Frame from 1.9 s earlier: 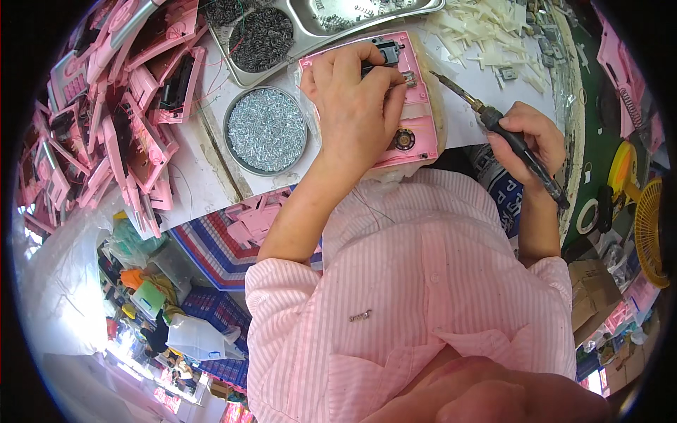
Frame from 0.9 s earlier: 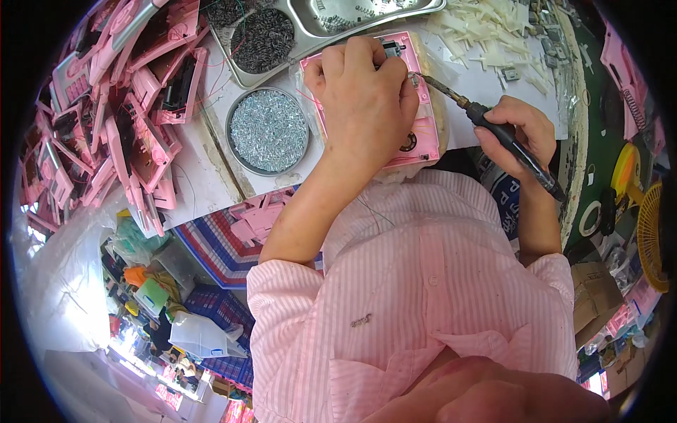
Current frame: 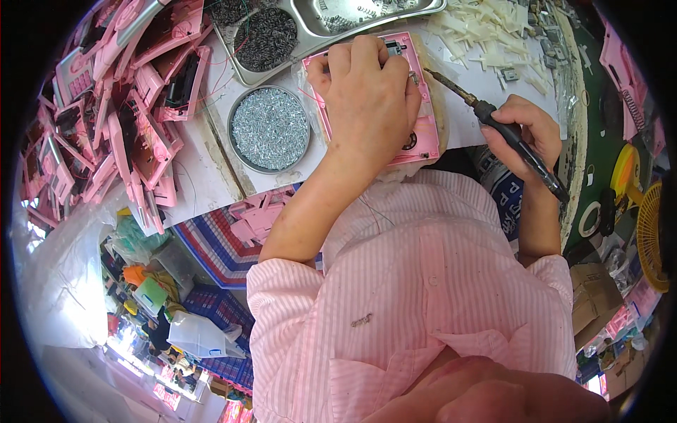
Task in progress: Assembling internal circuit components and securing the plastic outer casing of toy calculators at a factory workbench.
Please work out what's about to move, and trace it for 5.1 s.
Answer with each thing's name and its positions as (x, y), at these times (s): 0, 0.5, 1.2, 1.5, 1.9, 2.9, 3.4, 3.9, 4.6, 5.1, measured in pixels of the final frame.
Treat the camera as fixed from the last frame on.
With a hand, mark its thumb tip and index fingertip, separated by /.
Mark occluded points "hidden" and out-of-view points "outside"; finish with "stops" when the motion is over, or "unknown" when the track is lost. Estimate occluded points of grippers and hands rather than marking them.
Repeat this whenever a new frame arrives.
black soldering iron: (498, 126) (514, 109) (402, 59) (431, 72) (478, 105) (466, 112) (459, 104) (496, 116) (522, 108) (456, 104)
left hand: (409, 84)/(402, 74) (340, 116)/(330, 109) (373, 92)/(368, 86) (370, 86)/(368, 87) (368, 81)/(362, 81) (369, 80)/(358, 83) (369, 81)/(358, 84) (368, 75)/(358, 80) (419, 138)/(417, 117) (410, 122)/(406, 114)
right hand: (484, 129)/(496, 113) (502, 118)/(516, 101) (379, 80)/(372, 33) (409, 93)/(412, 52) (467, 115)/(471, 88) (454, 118)/(450, 103) (444, 112)/(439, 93) (486, 125)/(488, 104) (516, 119)/(522, 95) (436, 118)/(432, 80)

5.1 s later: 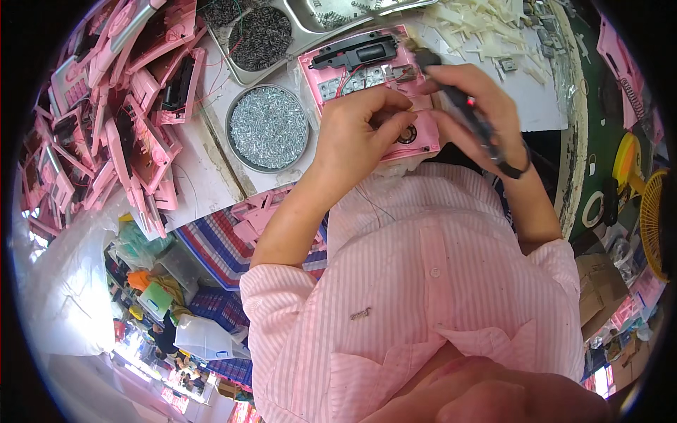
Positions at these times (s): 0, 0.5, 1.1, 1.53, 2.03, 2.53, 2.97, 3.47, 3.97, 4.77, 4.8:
black soldering iron: (455, 95) (437, 115) (482, 153) (474, 154) (496, 148) (486, 153) (486, 153) (615, 143) (655, 159) (647, 141) (647, 141)
left hand: (409, 115)/(405, 108) (406, 118)/(403, 110) (397, 123)/(394, 115) (397, 125)/(396, 116) (398, 130)/(400, 120) (400, 130)/(409, 120) (400, 132)/(408, 122) (393, 136)/(402, 126) (394, 130)/(400, 118) (398, 139)/(405, 121) (398, 135)/(406, 117)
right hand: (435, 110)/(429, 72) (438, 115)/(437, 82) (478, 155)/(479, 140) (472, 157)/(471, 142) (497, 152)/(497, 135) (485, 156)/(485, 141) (481, 156)/(479, 140) (617, 144)/(616, 133) (651, 148)/(651, 146) (423, 141)/(416, 117) (423, 141)/(416, 117)

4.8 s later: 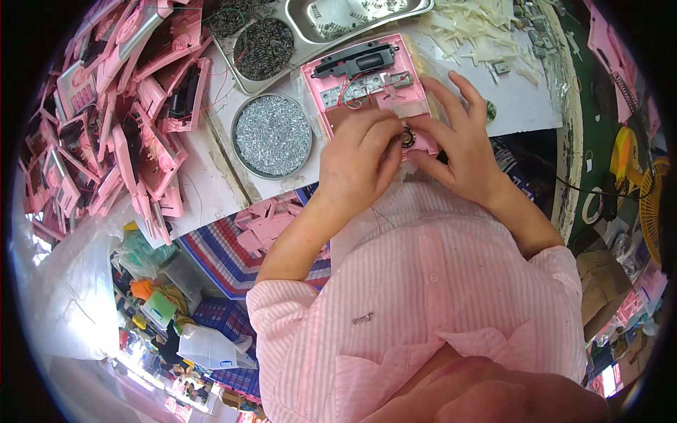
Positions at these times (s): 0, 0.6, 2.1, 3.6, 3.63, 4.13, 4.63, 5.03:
left hand: (397, 140)/(403, 122) (370, 94)/(380, 79) (373, 144)/(398, 96) (357, 145)/(321, 109) (357, 149)/(322, 114) (299, 140)/(287, 126) (282, 127)/(276, 120) (267, 116)/(261, 125)
right hand: (421, 145)/(414, 122) (408, 79)/(421, 70) unknown

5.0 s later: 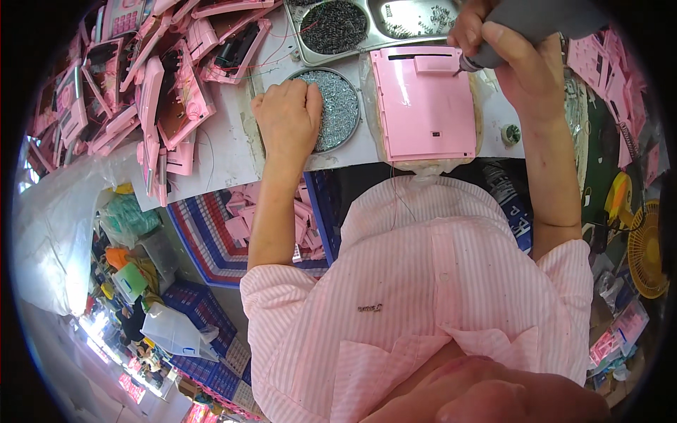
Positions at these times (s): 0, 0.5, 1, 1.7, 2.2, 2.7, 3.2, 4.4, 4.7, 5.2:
gray electric screwdriver: (534, 23) (584, 124) (571, 102) (571, 198) (602, 187) (580, 113) (587, 101) (574, 44) (550, 32) (519, 38)
left hand: (316, 91)/(307, 98) (430, 138)/(431, 133) (350, 101)/(341, 91) (326, 92)/(317, 94) (467, 160)/(467, 154) (338, 105)/(332, 101) (327, 103)/(318, 108) (429, 107)/(410, 113) (431, 114)/(415, 114) (416, 111)/(414, 103)
right hand: (482, 25)/outside (542, 156)/(522, 91) (519, 114)/(505, 71) (494, 185)/(508, 161) (560, 206)/(563, 157) (514, 101)/(519, 77) (552, 112)/(543, 74) (524, 37)/(519, 12) (475, 24)/(488, 19) (487, 76)/(458, 32)

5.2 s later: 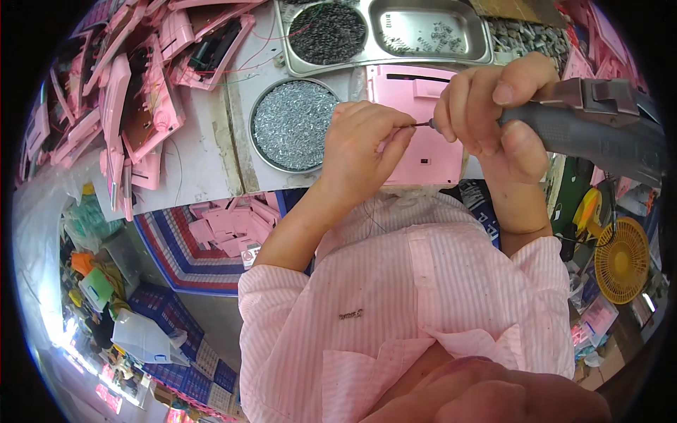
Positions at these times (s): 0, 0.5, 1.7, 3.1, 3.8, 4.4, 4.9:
pink toy casing with circuit board: (417, 127) (417, 127) (417, 127) (417, 127) (390, 160) hidden hidden
pink plastic back cover: (418, 123) (418, 123) (418, 123) (418, 123) (396, 156) hidden hidden
gray electric screwdriver: (566, 127) (493, 21) (498, 76) (483, 206) (614, 272) (570, 11) hidden
left hand: (408, 135)/(408, 127) (321, 127)/(315, 116) (329, 123)/(323, 117) (324, 158)/(310, 106) (368, 163)/(360, 118) (143, 138)/(125, 143) unknown
right hand: (522, 154)/(504, 96) (396, 31)/(413, 15) (383, 105)/(384, 77) (389, 211)/(396, 185) unknown

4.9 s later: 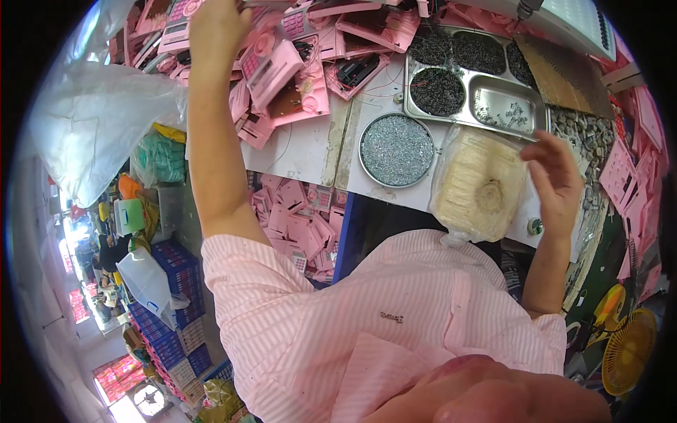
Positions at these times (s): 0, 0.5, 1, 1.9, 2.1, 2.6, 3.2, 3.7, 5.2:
pink toy casing with loose wires: (193, 21) (245, 44) (460, 154) (480, 181) stops
left hand: (250, 5)/outside (231, 72)/(209, 64) (412, 196)/(416, 195) (461, 242)/(469, 235) (455, 246)/(464, 240) (482, 233)/(484, 227) (472, 227)/(481, 221) (470, 226)/(477, 220) (441, 221)/(437, 220)
right hand: (529, 165)/(535, 132) (466, 178)/(458, 162) (523, 141)/(480, 134) (520, 165)/(522, 169) (530, 175)/(520, 174) (490, 251)/(501, 226) (490, 241)/(498, 234) (490, 237)/(498, 232) (469, 241)/(472, 220)

